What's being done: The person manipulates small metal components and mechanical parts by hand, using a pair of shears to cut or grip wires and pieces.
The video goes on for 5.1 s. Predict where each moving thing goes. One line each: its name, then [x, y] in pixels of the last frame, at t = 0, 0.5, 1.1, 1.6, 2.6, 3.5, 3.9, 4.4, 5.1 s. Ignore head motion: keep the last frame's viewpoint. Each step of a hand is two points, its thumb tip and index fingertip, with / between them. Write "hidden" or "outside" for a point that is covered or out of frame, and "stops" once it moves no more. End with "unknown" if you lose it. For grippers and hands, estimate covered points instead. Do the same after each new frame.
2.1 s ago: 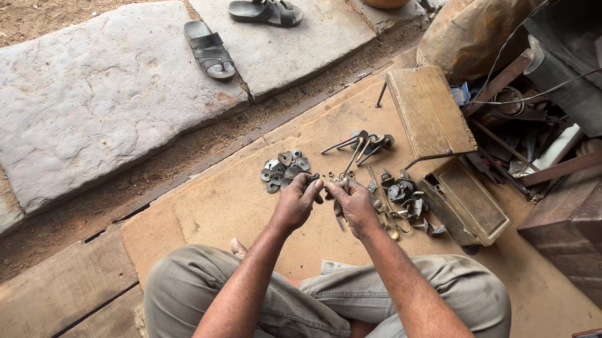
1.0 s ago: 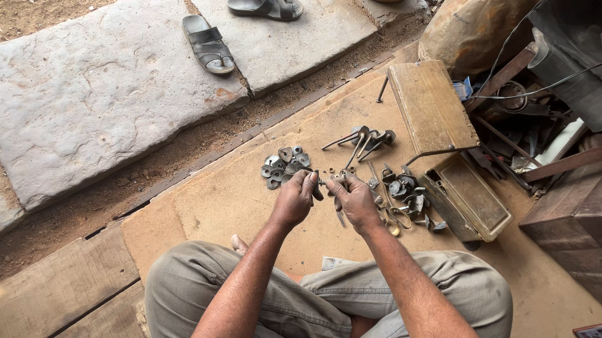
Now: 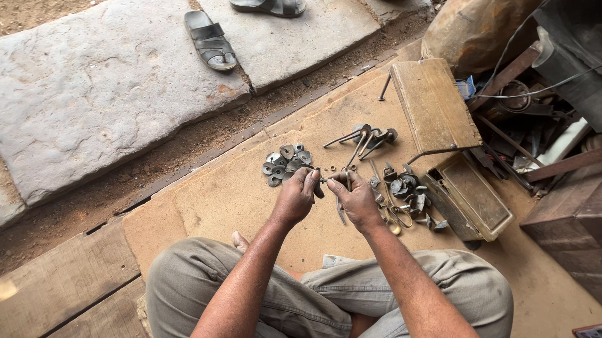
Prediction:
small open-end wrench: [340, 210] [340, 213] [340, 212] [340, 212] [341, 213] [342, 213] [326, 210] [308, 216] [308, 216]
bolt with dark rubber washer: [319, 181] [320, 179] [321, 179] [320, 179] [320, 182] [314, 178] [308, 171] [303, 166] [311, 167]
left hand: [317, 172]/[318, 182] [318, 171]/[318, 179] [318, 170]/[319, 179] [317, 171]/[317, 180] [317, 173]/[317, 182] [309, 170]/[310, 176] [298, 164]/[309, 171] [299, 164]/[303, 165] [307, 163]/[309, 163]
right hand: [329, 182]/[330, 182] [329, 182]/[330, 177] [332, 178]/[331, 182] [330, 183]/[331, 178] [331, 187]/[333, 177] [329, 189]/[334, 188] [335, 206]/[332, 200] [395, 206]/[400, 201] [385, 217]/[395, 220]

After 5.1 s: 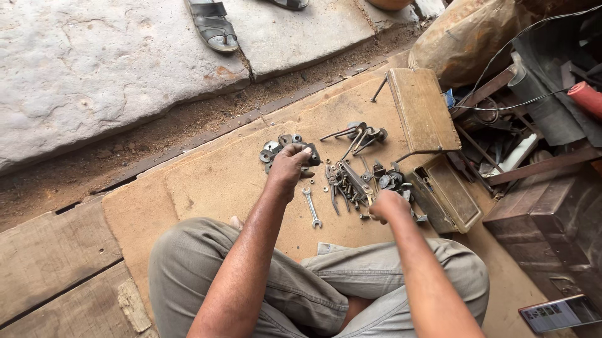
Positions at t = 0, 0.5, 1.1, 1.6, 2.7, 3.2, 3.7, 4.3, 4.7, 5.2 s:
large metal shears with brass handles: [367, 191] [346, 176] [330, 176] [333, 178] [328, 176] [328, 179] [328, 176] [333, 175] [334, 177] [324, 177]
bolt with dark rubber washer: [310, 155] [303, 153] [308, 151] [311, 161] [305, 162] [310, 170] [307, 162] [309, 162] [310, 168] [300, 163]
left hand: [307, 151]/[309, 152] [297, 148]/[298, 146] [302, 148]/[302, 146] [310, 158]/[310, 159] [304, 158]/[303, 160] [309, 166]/[310, 169] [306, 154]/[304, 157] [309, 158]/[306, 167] [311, 161]/[311, 168] [303, 156]/[297, 166]
right hand: [370, 209]/[379, 213] [324, 201]/[330, 203] [316, 202]/[308, 214] [319, 197]/[310, 210] [310, 207]/[313, 215] [312, 203]/[312, 215] [310, 206]/[316, 215] [310, 204]/[310, 213] [321, 198]/[314, 213] [309, 208]/[315, 217]

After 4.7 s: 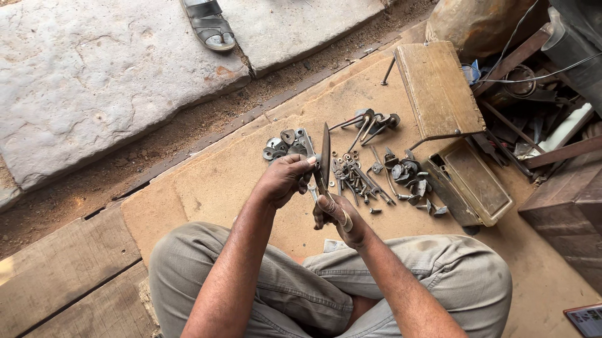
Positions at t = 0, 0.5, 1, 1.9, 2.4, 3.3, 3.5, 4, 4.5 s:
left hand: [312, 159]/[313, 167] [302, 154]/[297, 165] [311, 158]/[313, 166] [306, 162]/[303, 167] [310, 156]/[307, 167] [310, 154]/[308, 162] [318, 167]/[313, 161] [312, 172]/[308, 168] [310, 168]/[310, 164]
right hand: [322, 199]/[319, 214] [312, 209]/[320, 217] [310, 201]/[315, 211] [315, 207]/[320, 215] [309, 207]/[314, 214] [313, 205]/[318, 213] [313, 201]/[318, 210] [307, 205]/[312, 215] [311, 206]/[315, 213]

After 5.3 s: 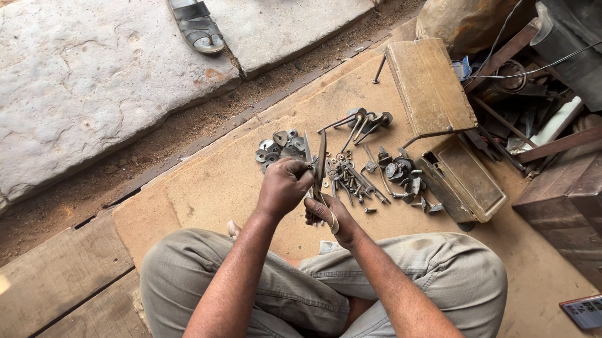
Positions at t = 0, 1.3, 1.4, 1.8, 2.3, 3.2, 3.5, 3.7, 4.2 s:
large metal shears with brass handles: [317, 182] [313, 183] [312, 182] [310, 182] [308, 181] [341, 167] [345, 168] [361, 161] [399, 149]
bolt with dark rubber washer: [311, 166] [301, 168] [300, 168] [297, 165] [285, 166] [290, 173] [290, 174] [291, 179] [315, 150]
left hand: [312, 171]/[311, 172] [305, 175]/[303, 176] [304, 175]/[301, 173] [298, 170]/[297, 168] [288, 171]/[280, 163] [294, 187]/[291, 177] [298, 183]/[293, 179] [299, 186]/[294, 181] [320, 186]/[314, 187]
right hand: [308, 200]/[308, 211] [305, 205]/[311, 214] [304, 206]/[313, 214] [306, 209]/[314, 216] [300, 205]/[310, 212] [342, 191]/[365, 198] [337, 183]/[362, 187] [354, 180]/[375, 184] [385, 169]/[406, 181]

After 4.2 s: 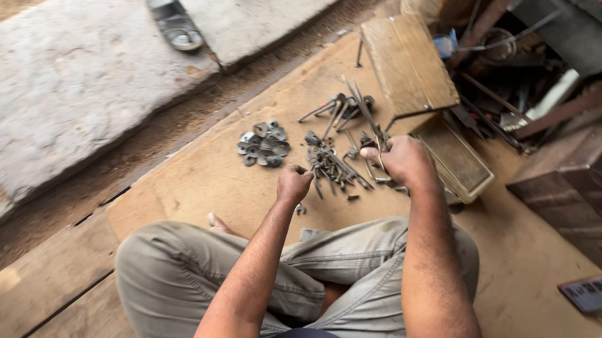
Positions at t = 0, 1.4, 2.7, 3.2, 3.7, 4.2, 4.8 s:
large metal shears with brass handles: [375, 131] [394, 119] [283, 160] [267, 172] [277, 172] [276, 171] [270, 173]
bolt with dark rubber washer: hidden hidden [246, 146] [257, 152] [265, 155] [262, 154] [260, 161]
left hand: [310, 174]/[306, 176] [367, 184]/[364, 177] [244, 145]/[242, 135] [254, 150]/[257, 141] [261, 154]/[262, 145] [259, 146]/[260, 150] [256, 152]/[257, 157]
right hand: [361, 152]/[386, 163] [376, 142]/[400, 156] [275, 179]/[280, 190] [265, 185]/[267, 203] [276, 187]/[282, 202] [270, 194]/[281, 202] [268, 189]/[272, 201]

